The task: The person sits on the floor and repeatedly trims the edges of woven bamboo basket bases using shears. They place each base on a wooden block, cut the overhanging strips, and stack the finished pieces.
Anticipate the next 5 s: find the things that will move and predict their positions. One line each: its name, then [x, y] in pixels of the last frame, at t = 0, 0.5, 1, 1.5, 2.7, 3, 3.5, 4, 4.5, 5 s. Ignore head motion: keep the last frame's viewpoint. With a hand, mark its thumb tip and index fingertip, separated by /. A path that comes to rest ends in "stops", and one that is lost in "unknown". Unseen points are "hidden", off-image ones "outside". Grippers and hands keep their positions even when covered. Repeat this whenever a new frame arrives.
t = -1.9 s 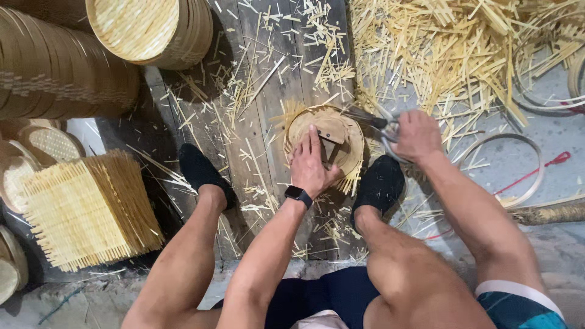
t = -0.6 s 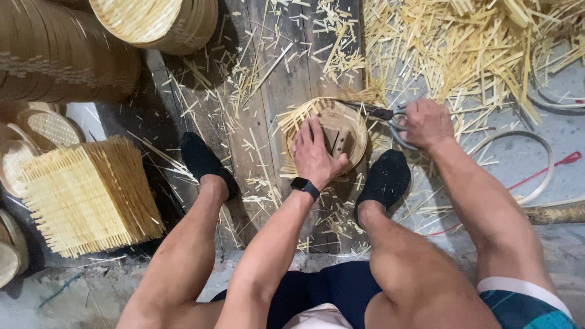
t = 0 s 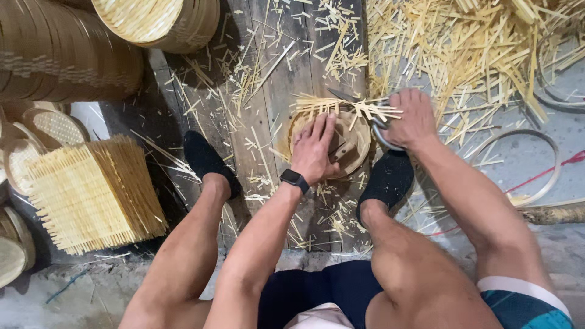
large metal shears: [373, 111] [374, 109] [385, 120] [383, 118] [380, 120] [392, 123] [457, 79] stops
left hand: [335, 170]/[332, 116] [347, 153]/[315, 114] [339, 169]/[332, 115] [342, 161]/[330, 116] [339, 169]/[345, 141] [336, 172]/[343, 146] [322, 103]/[315, 99] [337, 104]/[328, 101] [296, 138]/[295, 136] [295, 152]/[302, 153]
right hand: [388, 121]/[399, 109] [383, 123]/[402, 110] [395, 119]/[407, 115] [394, 121]/[407, 117] [389, 125]/[406, 110] [401, 120]/[407, 115] [404, 116]/[417, 108] [369, 128]/[374, 125] [370, 140]/[376, 137] [370, 149]/[365, 148]

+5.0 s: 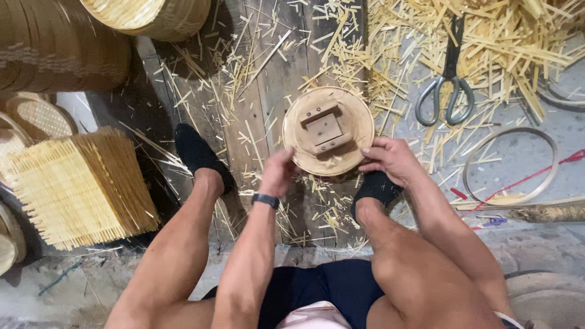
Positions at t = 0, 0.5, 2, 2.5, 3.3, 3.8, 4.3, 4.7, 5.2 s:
round wooden block with handle: [328, 131] [324, 129] [369, 108] [386, 131] [350, 138] [308, 124] stops
round woven bamboo tray: [328, 131] [323, 128] [358, 100] [294, 100] [291, 118] [300, 124] [295, 107] outside outside
left hand: [290, 148]/[296, 149] [302, 155]/[309, 159] [346, 103]/[346, 100] [251, 80]/[255, 75] [230, 100]/[245, 119] [306, 124]/[285, 101] [318, 160]/[322, 142] [181, 44]/[191, 34] [149, 31]/[152, 13]
right hand: [366, 146]/[361, 145] [355, 146]/[354, 148] [355, 130]/[382, 107] [397, 152]/[400, 117] [359, 143]/[360, 132] [365, 139]/[366, 137] [391, 129]/[395, 120] [372, 154]/[372, 149] [370, 151]/[370, 147]

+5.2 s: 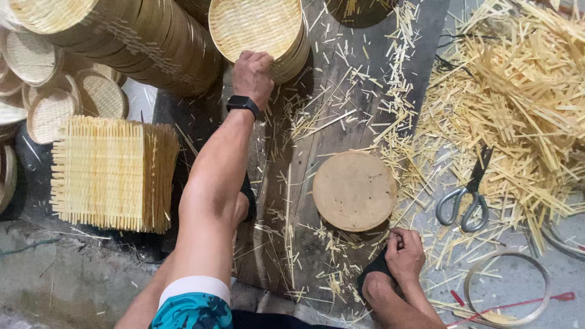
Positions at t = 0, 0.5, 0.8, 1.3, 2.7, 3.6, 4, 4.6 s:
round woven bamboo tray: [256, 20] [280, 34] stops
square woven bamboo mat: [99, 174] [99, 174] [103, 173] [83, 180] [352, 186] [384, 194] stops
thin bamboo hoop: [507, 289] [507, 289] [507, 289] [507, 289] [507, 289] outside outside [520, 237]
left hand: [260, 69]/[271, 59] [217, 95]/[212, 69] [156, 176]/[126, 170] [105, 147]/[101, 164] [320, 184]/[315, 175] [449, 222]/[450, 196] [377, 180]/[379, 170] [434, 207]/[454, 206]
right hand: [392, 234]/[393, 230] [397, 234]/[398, 233] [397, 234]/[399, 233] [397, 232]/[398, 231] [446, 232]/[461, 231] outside outside outside

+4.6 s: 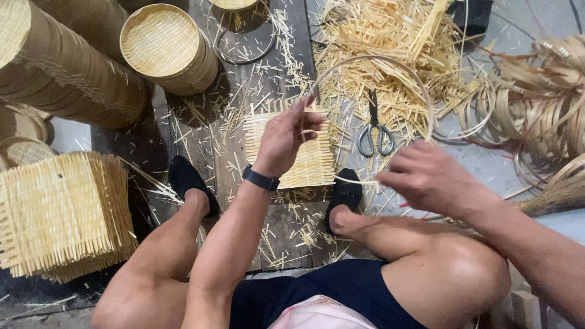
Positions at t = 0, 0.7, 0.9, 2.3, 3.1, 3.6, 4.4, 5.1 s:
thin bamboo hoop: [370, 119] [335, 188] [340, 192] [301, 108] [304, 165] [281, 141] [285, 148] [287, 150]
left hand: [297, 103]/[313, 104] [296, 107]/[317, 136] [299, 111]/[316, 143] [238, 111]/[239, 105] [263, 126]/[262, 138] [239, 134]/[238, 134] [248, 147]/[246, 150] [250, 151]/[245, 153]
right hand: [398, 191]/[379, 178] [307, 149]/[312, 142] [304, 145]/[317, 142] [356, 90]/[331, 99] [322, 114]/[341, 131] [317, 128]/[319, 130] [315, 138]/[315, 132] [316, 141]/[317, 137]

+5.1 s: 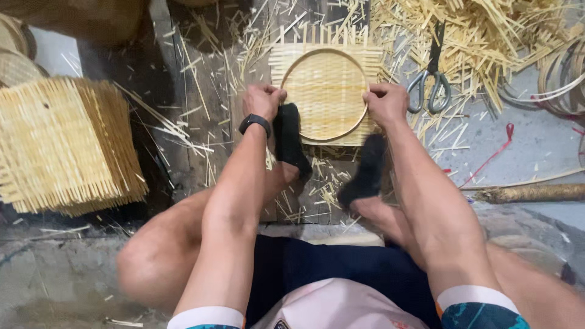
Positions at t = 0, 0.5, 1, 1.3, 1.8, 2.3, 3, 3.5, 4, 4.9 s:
round wooden block with handle: hidden hidden hidden hidden hidden hidden hidden [350, 75] [329, 103] [334, 99]
square woven bamboo mat: [325, 91] [331, 93] [351, 83] [348, 103] [334, 100] [330, 105] [324, 106] [350, 87] [334, 106] [336, 101]
thin bamboo hoop: [324, 95] [330, 100] [341, 94] [345, 106] [332, 102] [329, 107] [324, 107] [349, 89] [334, 106] [336, 101]
left hand: [283, 94]/[277, 95] [302, 74]/[290, 62] [330, 48]/[325, 50] [334, 50]/[329, 50] [328, 50]/[316, 60] [322, 57]/[312, 52] [285, 91]/[282, 92] [353, 112]/[359, 108] [278, 119]/[280, 113] [274, 94]/[272, 89]
right hand: [367, 95]/[369, 90] [325, 124]/[337, 91] [313, 134]/[314, 114] [353, 47]/[353, 48] [360, 57]/[354, 61] [336, 32]/[325, 41] [322, 40]/[331, 38] [508, 91]/[518, 82] [315, 128]/[335, 72] [321, 122]/[334, 71]

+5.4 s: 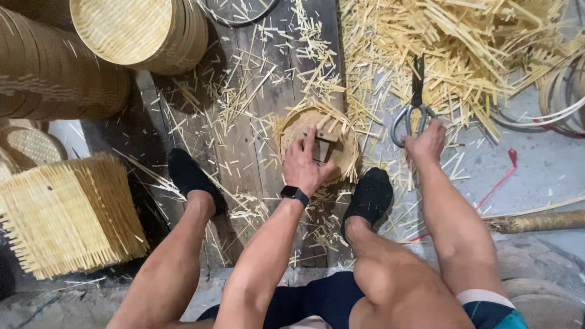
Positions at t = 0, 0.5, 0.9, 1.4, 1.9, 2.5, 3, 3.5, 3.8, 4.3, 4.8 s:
large metal shears: [417, 104] [366, 155] [387, 154] [370, 144] [373, 133] [380, 137] [374, 134] [365, 130] [368, 131] [369, 132] [362, 132]
round wooden block with handle: [318, 144] [311, 147] [311, 148] [318, 140] [320, 142] [324, 146] [324, 148] [327, 155] [314, 151] [317, 159] [315, 162]
square woven bamboo mat: [318, 144] [310, 148] [310, 148] [317, 140] [319, 142] [323, 146] [323, 148] [327, 155] [313, 151] [316, 159] [314, 161]
thin bamboo hoop: [318, 144] [310, 148] [310, 148] [317, 140] [319, 142] [323, 146] [323, 148] [327, 155] [313, 151] [316, 159] [314, 161]
left hand: [331, 164]/[312, 125] [335, 163]/[294, 129] [335, 160]/[291, 132] [342, 139]/[294, 124] [344, 151]/[308, 121] [341, 170]/[324, 124] [332, 179]/[337, 134] [319, 182]/[347, 146] [332, 157]/[291, 131] [334, 172]/[306, 130] [328, 183]/[320, 132]
right hand: [405, 138]/[430, 124] [353, 168]/[363, 160] [375, 171]/[392, 172] [369, 159]/[389, 152] [381, 142]/[395, 137] [388, 139]/[400, 128] [380, 142]/[392, 128] [379, 140]/[392, 128] [380, 142]/[392, 127] [378, 145]/[393, 132] [375, 144]/[386, 126]

